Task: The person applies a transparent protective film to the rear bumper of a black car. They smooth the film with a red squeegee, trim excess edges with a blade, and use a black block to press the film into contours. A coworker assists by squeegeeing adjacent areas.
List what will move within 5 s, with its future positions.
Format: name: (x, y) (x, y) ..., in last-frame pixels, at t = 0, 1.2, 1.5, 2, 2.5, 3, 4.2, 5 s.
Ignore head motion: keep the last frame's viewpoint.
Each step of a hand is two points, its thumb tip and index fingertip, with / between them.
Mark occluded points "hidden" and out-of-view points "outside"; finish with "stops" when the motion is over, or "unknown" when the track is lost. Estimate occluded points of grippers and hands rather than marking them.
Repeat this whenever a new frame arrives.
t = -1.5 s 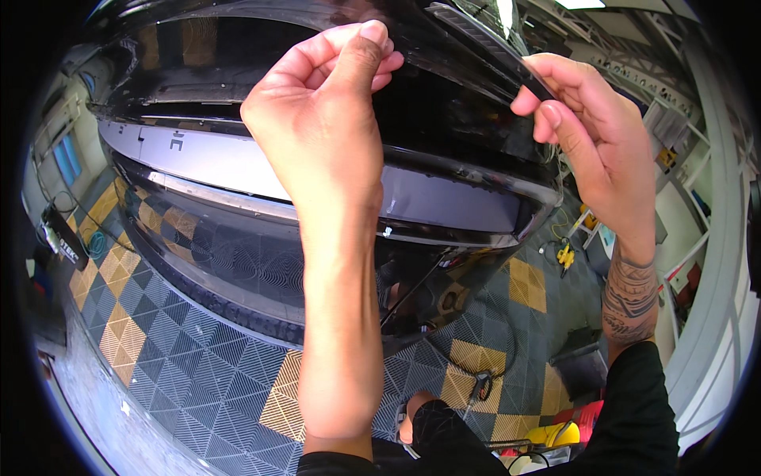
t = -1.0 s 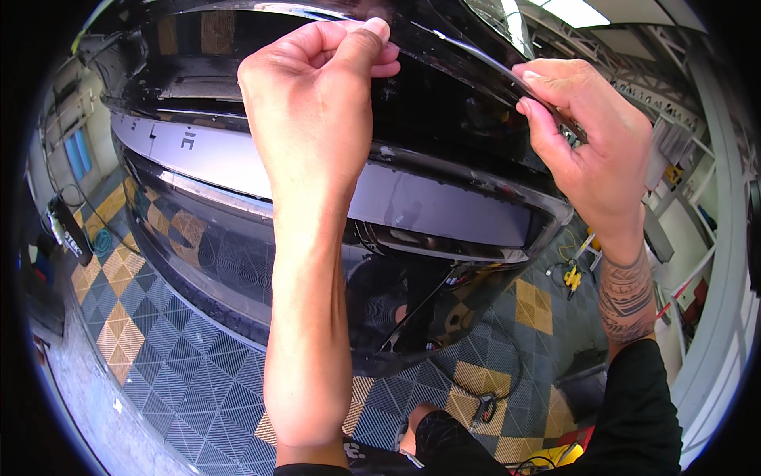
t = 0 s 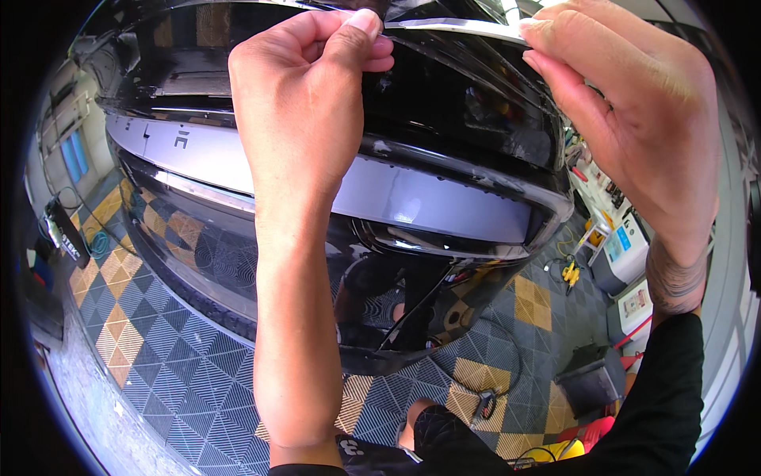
snap-off utility knife: (493, 32) (502, 32) (503, 42) (517, 61) (521, 87) (509, 114) (495, 211) (484, 90)
transparent protective film: (404, 38) (404, 39) (397, 36) (388, 32) (388, 34) (381, 38) (376, 80) (352, 78)
left hand: (362, 15)/(367, 25) (379, 14)/(380, 25) (376, 17)/(382, 25) (373, 18)/(382, 30) (372, 21)/(384, 33) (360, 27)/(378, 37) (357, 40)/(370, 52) (354, 50)/(366, 55)
right hand: (552, 60)/(543, 39) (552, 68)/(556, 53) (551, 73)/(555, 59) (555, 91)/(561, 77) (538, 113)/(543, 96) (520, 140)/(521, 128) (513, 247)/(507, 253) (410, 52)/(403, 63)

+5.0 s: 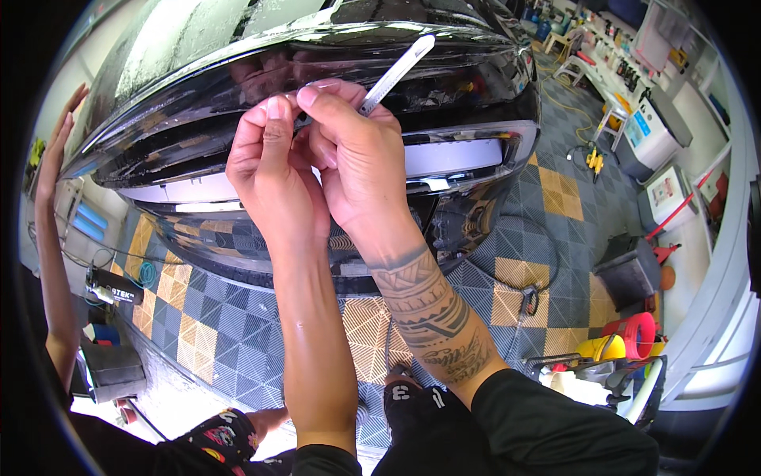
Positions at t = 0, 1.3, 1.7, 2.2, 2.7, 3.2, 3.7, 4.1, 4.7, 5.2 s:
snap-off utility knife: (383, 86) (370, 139) (417, 329) (539, 294) (586, 242) (593, 384) (576, 463) outside hidden hidden
transparent protective film: (297, 77) (297, 94) (330, 102) stops
left hand: (272, 108)/(283, 105) (271, 108)/(282, 105) (284, 148)/(281, 144) (502, 347)/(500, 336) (567, 251)/(574, 251) (743, 253)/(724, 265) (553, 421)/(541, 434) outside outside (188, 461)/(194, 461)
right hand: (310, 91)/(312, 95) (315, 137)/(316, 152) (424, 332)/(420, 322) (549, 304)/(539, 302) (627, 253)/(609, 243) (747, 205)/(746, 215) (534, 347)/(504, 355) (447, 322)/(439, 314) (424, 403)/(429, 392) (276, 411)/(284, 408)

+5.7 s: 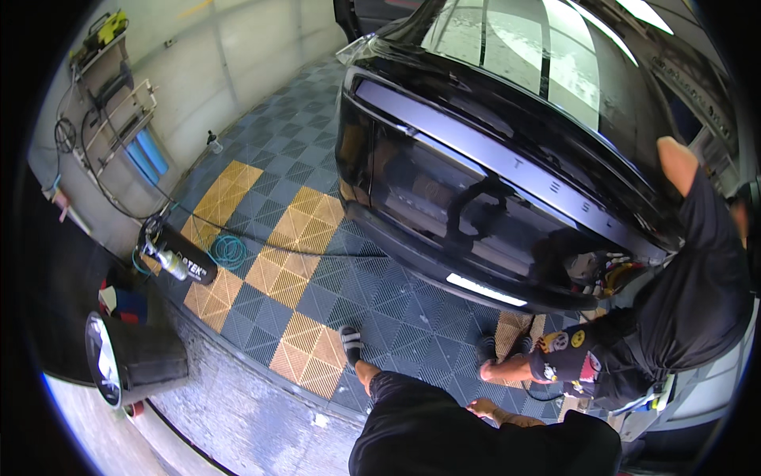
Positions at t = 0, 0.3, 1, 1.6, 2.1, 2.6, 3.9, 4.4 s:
left hand: (308, 418)/(308, 418) (276, 316)/(278, 320) (304, 151)/(305, 156) (296, 164)/(298, 170) (318, 137)/(319, 143) (314, 101)/(316, 107) (331, 51)/(335, 52) (368, 35)/(372, 33)
right hand: (463, 411)/(465, 410) (393, 284)/(395, 289) (332, 221)/(341, 228) (348, 227)/(358, 232) (339, 231)/(346, 241) (309, 163)/(315, 170) (340, 45)/(347, 47) (359, 49)/(371, 41)

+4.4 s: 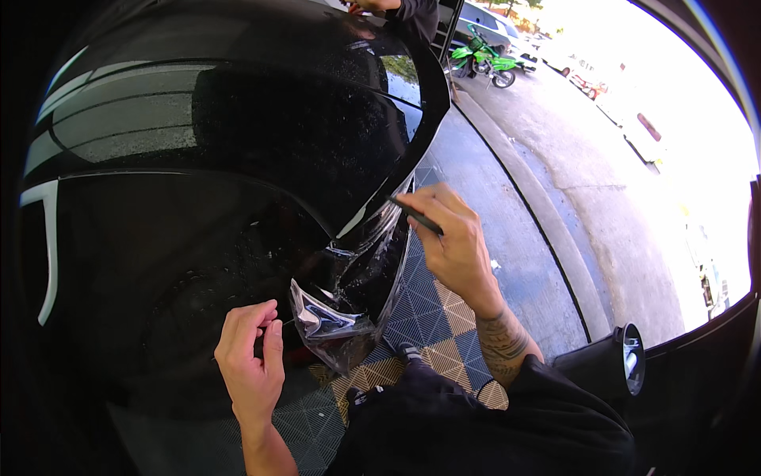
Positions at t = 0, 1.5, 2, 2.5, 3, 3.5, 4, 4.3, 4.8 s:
transparent protective film: (339, 303) (314, 226) (361, 207) (377, 183) (399, 178) (388, 191) (395, 198) (381, 208) (381, 210)
black squeegee block: (416, 215) (401, 158) (393, 161) (423, 150) (433, 118) (427, 128) (438, 124) (417, 134) (419, 136)
left hand: (273, 320)/(273, 303) (334, 248)/(332, 236) (376, 165)/(363, 172) (385, 155)/(379, 155) (406, 150)/(395, 146) (397, 159)/(384, 162) (401, 161)/(393, 159) (392, 174)/(375, 173) (384, 183)/(381, 177)
right hand: (392, 252)/(377, 229) (397, 136)/(388, 138) (387, 139)/(378, 141) (426, 146)/(405, 136) (426, 116)/(438, 115) (429, 127)/(433, 121) (435, 127)/(442, 124) (415, 129)/(423, 131) (421, 135)/(423, 133)

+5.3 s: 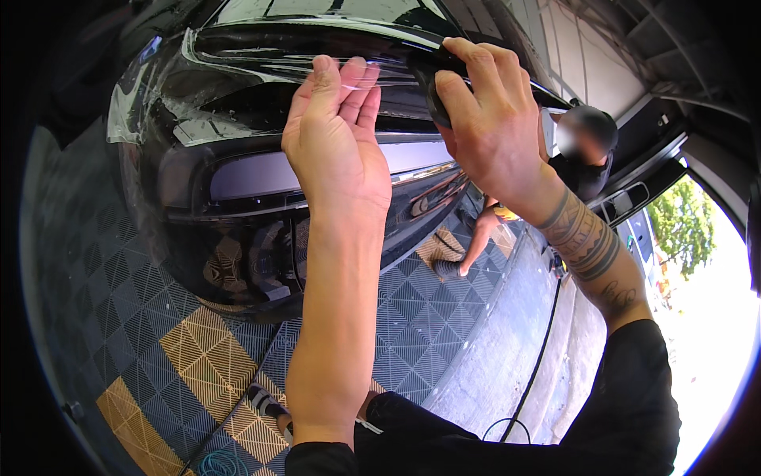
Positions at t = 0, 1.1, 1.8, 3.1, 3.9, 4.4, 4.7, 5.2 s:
transparent protective film: (262, 69) (235, 75) (240, 67) (223, 67) (216, 84) (215, 95) (196, 95) (195, 96)
black squeegee block: (433, 88) (418, 98) (382, 86) (381, 78) (352, 66) (308, 58) (279, 56) (255, 65)
left hand: (324, 57)/(334, 61) (310, 68)/(311, 70) (296, 67)/(308, 68) (301, 61)/(313, 62) (282, 57)/(292, 62) (270, 68)/(293, 67) (253, 66)/(286, 67) (199, 65)/(198, 39)
right hand: (445, 108)/(448, 89) (436, 111)/(433, 81) (393, 105)/(401, 82) (393, 98)/(395, 74) (367, 92)/(346, 47) (305, 77)/(304, 49) (286, 80)/(286, 55) (271, 85)/(258, 58)

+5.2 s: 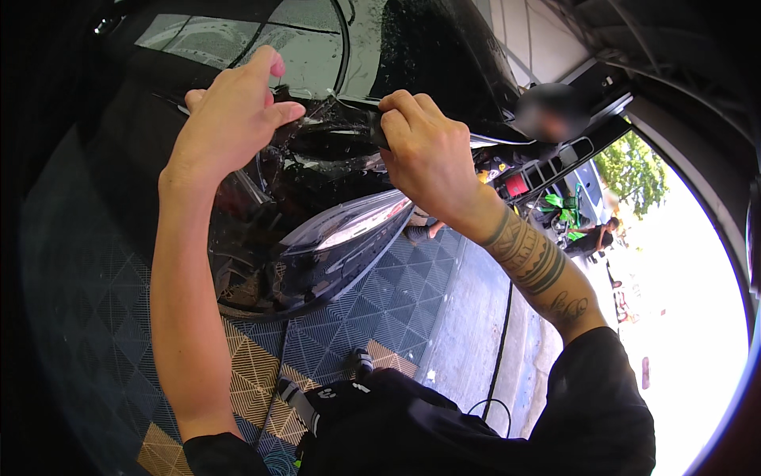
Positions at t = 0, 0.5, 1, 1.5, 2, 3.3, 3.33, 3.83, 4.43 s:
transparent protective film: (297, 143) (275, 150) (288, 137) (301, 154) (310, 166) (438, 176) stops
black squeegee block: (378, 129) (379, 126) (376, 124) (373, 142) (361, 152) hidden hidden hidden hidden
left hand: (296, 110)/(279, 76) (241, 122)/(244, 108) (266, 157)/(253, 170) (258, 167)/(253, 149) (294, 140)/(277, 152) (358, 172)/(366, 137) (364, 157)/(373, 127) (337, 113)/(352, 97) (351, 85)/(373, 53)
right hand: (391, 145)/(390, 128) (390, 140)/(388, 123) (389, 139)/(387, 122) (385, 158)/(388, 146) (374, 170)/(377, 155) (529, 403)/(519, 395) (549, 416)/(539, 415) (391, 429)/(388, 415) (414, 371)/(424, 357)

